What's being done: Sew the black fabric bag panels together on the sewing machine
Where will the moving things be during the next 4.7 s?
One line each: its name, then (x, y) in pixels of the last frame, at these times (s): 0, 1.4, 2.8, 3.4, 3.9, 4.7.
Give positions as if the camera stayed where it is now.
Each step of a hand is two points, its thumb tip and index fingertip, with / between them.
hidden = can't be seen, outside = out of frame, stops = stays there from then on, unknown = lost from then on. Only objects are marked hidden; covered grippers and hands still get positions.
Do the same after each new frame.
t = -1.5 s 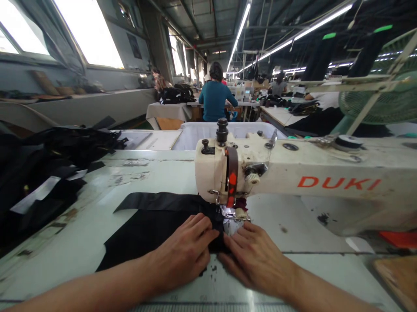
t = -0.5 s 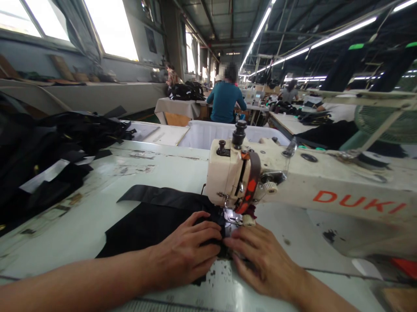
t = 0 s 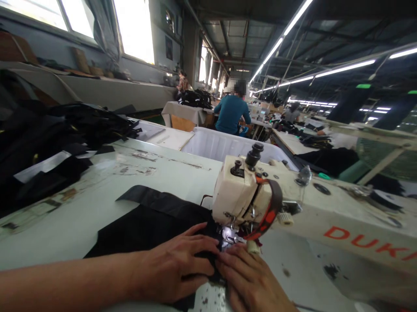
black fabric bag panels with zipper: (156, 225) (167, 213) (184, 300) (189, 293) (185, 297) (181, 265)
left hand: (206, 279)/(215, 281) (212, 248)/(217, 250) (196, 272)/(204, 266) (213, 266)/(212, 267) (215, 270)/(210, 277) (207, 258)/(216, 254)
right hand: (230, 276)/(213, 263) (238, 264)/(219, 247) (244, 306)/(228, 289) (246, 300)/(230, 285) (249, 299)/(235, 286) (204, 303)/(201, 270)

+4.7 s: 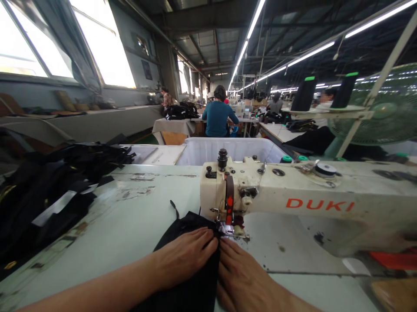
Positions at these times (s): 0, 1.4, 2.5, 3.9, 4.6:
black fabric bag panels with zipper: (189, 263) (188, 254) (188, 256) (192, 251) (202, 310)
left hand: (210, 252)/(217, 247) (213, 261)/(220, 256) (214, 255)/(219, 243) (218, 245)/(220, 237) outside
right hand: (213, 289)/(207, 263) (217, 272)/(216, 266) (233, 253)/(219, 237) (235, 251)/(222, 237) outside

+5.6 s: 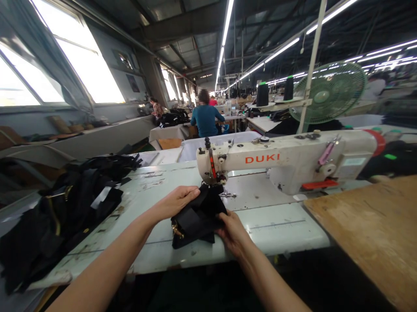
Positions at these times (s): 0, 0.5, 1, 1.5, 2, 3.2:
black fabric bag panels with zipper: (201, 217) (203, 224) (205, 218) (206, 225) (203, 229) (197, 228)
left hand: (203, 191)/(194, 204) (203, 219)/(201, 231) (202, 234)/(208, 232) (193, 225)/(191, 234) (208, 259)/(221, 255) (213, 261)/(222, 255)
right hand: (214, 209)/(215, 209) (217, 227)/(217, 224) (221, 230)/(224, 239) (230, 233)/(233, 244) (222, 250)/(220, 263) (214, 254)/(205, 259)

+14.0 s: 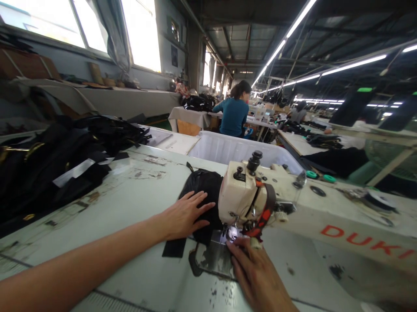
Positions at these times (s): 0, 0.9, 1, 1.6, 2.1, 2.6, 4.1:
black fabric bag panels with zipper: (199, 204) (174, 251) (175, 251) (174, 250) (175, 245) (176, 244) (177, 236)
left hand: (210, 223)/(215, 208) (217, 280)/(221, 266) (217, 290)/(221, 270) (217, 259)/(216, 266) (213, 289)/(235, 265) (213, 283)/(238, 265) (223, 273)/(229, 239)
right hand: (239, 259)/(227, 241) (247, 268)/(234, 267) (247, 270)/(234, 269) (241, 293)/(227, 282) (226, 292)/(217, 278) (237, 291)/(224, 281) (245, 260)/(232, 240)

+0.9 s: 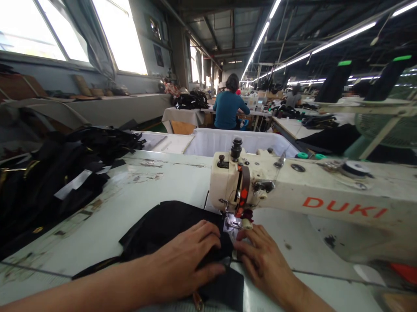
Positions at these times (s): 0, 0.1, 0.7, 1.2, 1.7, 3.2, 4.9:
black fabric bag panels with zipper: (175, 243) (176, 242) (174, 241) (177, 237) (177, 236) (179, 230) (175, 236)
left hand: (216, 262)/(220, 250) (218, 271)/(220, 254) (215, 244)/(216, 251) (214, 270)/(234, 248) (214, 265)/(236, 247) (223, 256)/(227, 226) (195, 276)/(211, 254)
right hand: (245, 249)/(233, 250) (245, 251)/(233, 251) (239, 270)/(226, 263) (228, 273)/(219, 261) (239, 270)/(226, 264) (245, 243)/(231, 227) (220, 226)/(217, 236)

